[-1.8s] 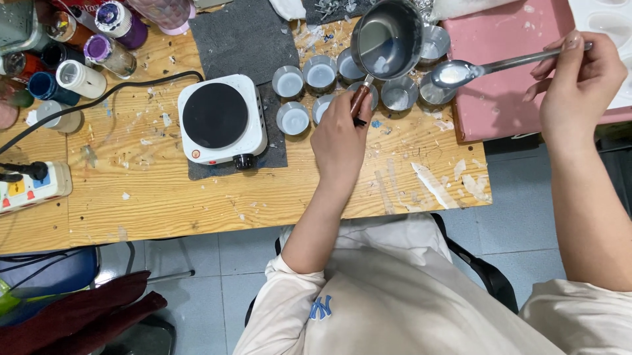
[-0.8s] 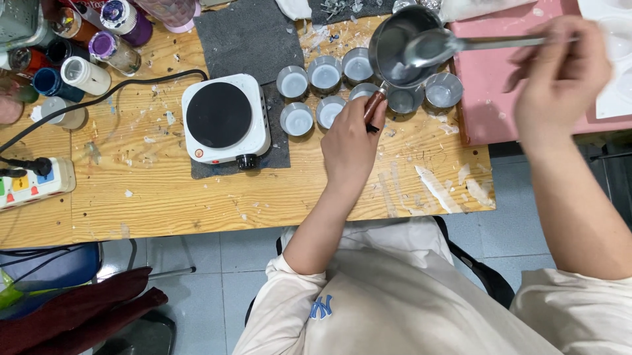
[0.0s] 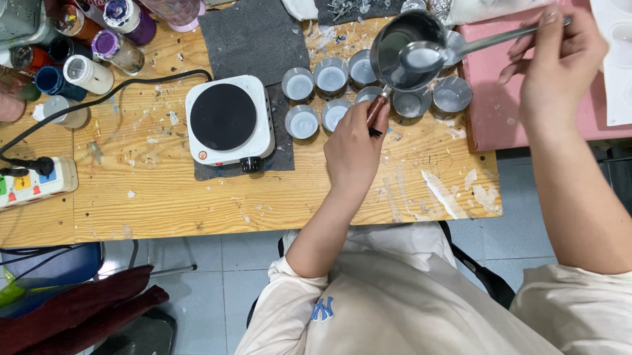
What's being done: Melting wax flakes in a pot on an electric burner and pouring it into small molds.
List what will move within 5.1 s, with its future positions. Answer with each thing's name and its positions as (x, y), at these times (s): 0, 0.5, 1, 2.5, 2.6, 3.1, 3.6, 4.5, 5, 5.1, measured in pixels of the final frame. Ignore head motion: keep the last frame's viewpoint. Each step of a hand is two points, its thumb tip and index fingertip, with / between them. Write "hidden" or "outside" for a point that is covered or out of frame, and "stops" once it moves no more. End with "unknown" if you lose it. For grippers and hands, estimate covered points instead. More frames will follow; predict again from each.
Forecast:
small metal pot with wooden handle: (408, 51) (375, 42) (372, 43) (384, 51) (382, 53) (373, 51) (377, 52) (398, 52) (381, 49) (383, 49)
metal spoon: (476, 45) (513, 27) (505, 24) (439, 51) (453, 48) (500, 64) (488, 76) (436, 64) (520, 64) (525, 70)
left hand: (387, 111)/(372, 107) (362, 104)/(346, 102) (359, 103)/(346, 105) (369, 109)/(354, 108) (367, 108)/(352, 107) (358, 110)/(345, 107) (361, 111)/(347, 108) (378, 118)/(360, 108) (364, 112)/(347, 107) (365, 112)/(348, 107)
right hand: (549, 17)/(527, 34) (585, 17)/(565, 16) (575, 12)/(554, 14) (499, 24)/(482, 39) (522, 24)/(502, 34) (577, 53)/(554, 60) (552, 61)/(539, 68) (492, 43)/(480, 57) (600, 55)/(568, 67) (596, 64)/(572, 72)

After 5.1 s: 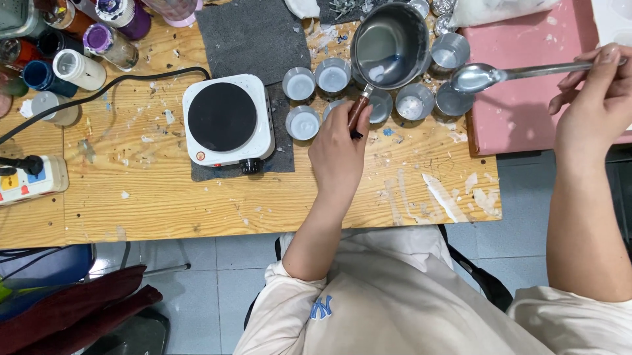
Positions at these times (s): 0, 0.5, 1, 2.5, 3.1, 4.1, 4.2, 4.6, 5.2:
small metal pot with wooden handle: (390, 47) (390, 48) (393, 49) (382, 47) (378, 47) (350, 64) (345, 70) (341, 84) (363, 85)
metal spoon: (531, 71) (535, 72) (497, 39) (512, 29) (514, 33) (460, 37) (403, 74) (383, 92) (405, 83)
left hand: (371, 112)/(353, 106) (371, 112)/(353, 106) (373, 113)/(355, 107) (366, 113)/(350, 108) (362, 112)/(346, 106) (338, 131)/(326, 125) (334, 141)/(319, 133) (334, 154)/(317, 145) (350, 151)/(336, 142)
right hand: (605, 66)/(580, 74) (609, 66)/(581, 78) (539, 48)/(533, 51) (600, 25)/(571, 32) (583, 25)/(563, 30) (558, 34)/(534, 34) (477, 60)/(468, 64) (433, 79)/(426, 88) (451, 74)/(443, 83)

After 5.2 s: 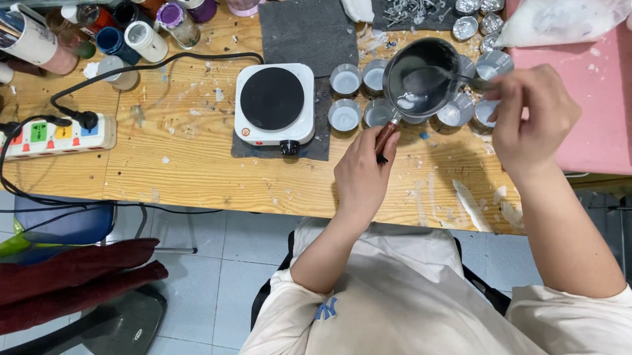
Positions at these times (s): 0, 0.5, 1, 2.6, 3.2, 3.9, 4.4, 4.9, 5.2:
small metal pot with wooden handle: (421, 79) (423, 76) (428, 77) (249, 92) (250, 95) (253, 90) (267, 109) stops
metal spoon: (464, 80) (462, 89) (469, 87) (416, 35) (254, 92) (279, 89) (303, 104) stops
clear zip bag of wax flakes: (563, 20) (563, 20) (563, 20) (563, 20) (563, 20) (563, 20) (563, 20) outside outside
left hand: (396, 140)/(383, 131) (398, 139)/(384, 130) (403, 138)/(387, 129) (244, 132)/(230, 139) (251, 137)/(229, 133) (252, 143)/(220, 127) (237, 152)/(185, 133) (404, 68)/(380, 32) outside
right hand: (513, 74)/(501, 84) (505, 93)/(499, 102) (536, 68)/(516, 80) (491, 43)/(467, 40) (311, 83)/(300, 78) (324, 92)/(311, 78) (321, 98)/(313, 60) outside outside

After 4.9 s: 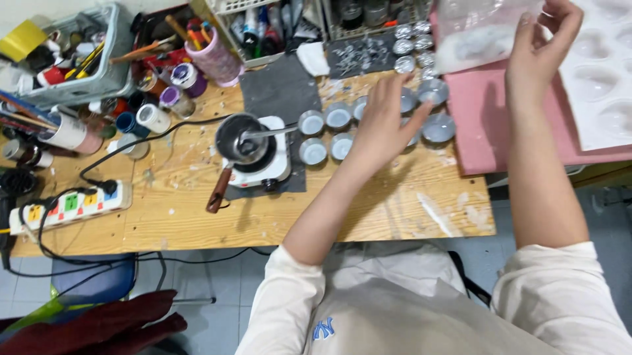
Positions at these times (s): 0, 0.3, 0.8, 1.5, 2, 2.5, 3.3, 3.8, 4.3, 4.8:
clear zip bag of wax flakes: (484, 35) (476, 18) (567, 7) (441, 189) (436, 222) (430, 228) (432, 237) (428, 218) (426, 220) (437, 229)
left hand: (430, 103)/(408, 72) (442, 17)/(428, 7) outside (393, 181)/(392, 169) (409, 229)/(367, 213) (416, 207)/(421, 211) (419, 216)/(419, 223) (386, 207)/(385, 216) (378, 198)/(378, 192) (413, 221)/(398, 204)
right hand: (526, 24)/(552, 3) (504, 16)/(516, 11) (609, 15)/(621, 3) (504, 191)/(491, 171) (491, 214)/(500, 225) (466, 291)/(464, 231) (432, 230)/(431, 221) (468, 185)/(456, 185) (461, 188)/(443, 181) (453, 185)/(450, 183)

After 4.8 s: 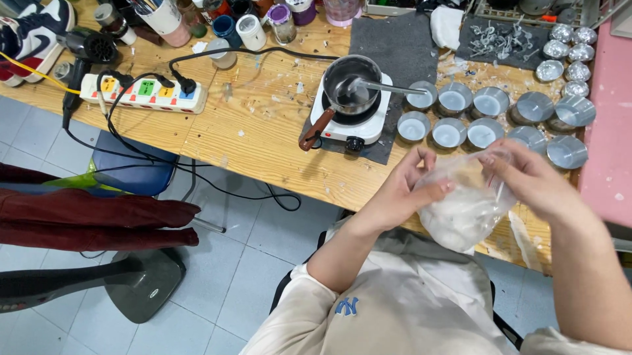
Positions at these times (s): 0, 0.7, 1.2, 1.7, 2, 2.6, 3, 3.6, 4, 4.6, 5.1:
clear zip bag of wax flakes: (466, 202) (487, 191) (482, 199) (488, 199) (484, 199) (504, 196) (513, 182) (507, 176) (509, 163) (465, 133) (279, 47)
left hand: (446, 186)/(431, 169) (420, 167)/(409, 152) (417, 169)/(410, 158) (414, 176)/(409, 176) (414, 179)/(404, 183) (410, 171)/(405, 166) (431, 161)/(447, 164) (412, 152)/(435, 155) (405, 151)/(436, 151) (348, 105)/(425, 97) (181, 71)/(230, 38)
right hand: (487, 162)/(483, 161) (517, 211)/(498, 167) (513, 202)/(515, 197) (460, 210)/(445, 179) (444, 224)/(451, 186) (476, 239)/(444, 160) (479, 200)/(465, 146) (472, 190)/(462, 139) (482, 179)/(464, 124) (532, 153)/(523, 78) (480, 66)/(485, 34)

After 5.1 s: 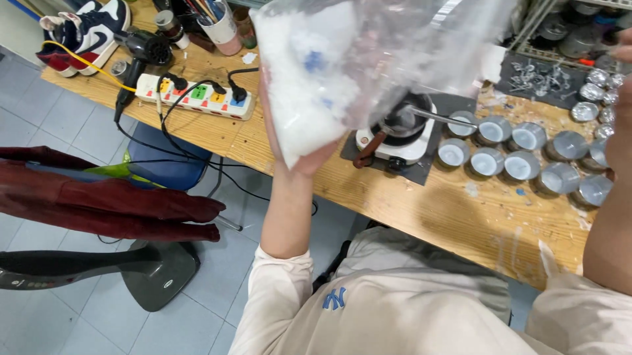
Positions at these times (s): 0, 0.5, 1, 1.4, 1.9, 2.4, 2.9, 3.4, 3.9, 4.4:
metal spoon: (434, 117) (434, 118) (434, 99) (445, 93) (465, 84) (451, 56) (375, 49) (365, 68) (379, 52) (364, 65)
clear zip bag of wax flakes: (360, 64) (333, 65) (326, 76) (322, 75) (325, 71) (338, 71) (359, 65) (361, 63) (357, 64) (363, 61)
left hand: (264, 76)/(314, 50) (263, 78)/(293, 57) (265, 80)/(291, 64) (261, 84)/(285, 67) (265, 76)/(289, 59) (273, 73)/(301, 59) (280, 69)/(313, 59) (294, 65)/(325, 59) (286, 64)/(317, 56) (298, 61)/(329, 56)
right hand: (554, 106)/(567, 76) (467, 153)/(461, 114) (464, 111)/(464, 106) (492, 103)/(492, 103) (531, 80)/(516, 85) (524, 50)/(505, 59) (433, 27)/(423, 36) (394, 37)/(389, 54) (428, 11)/(418, 28) (402, 34)/(395, 48)

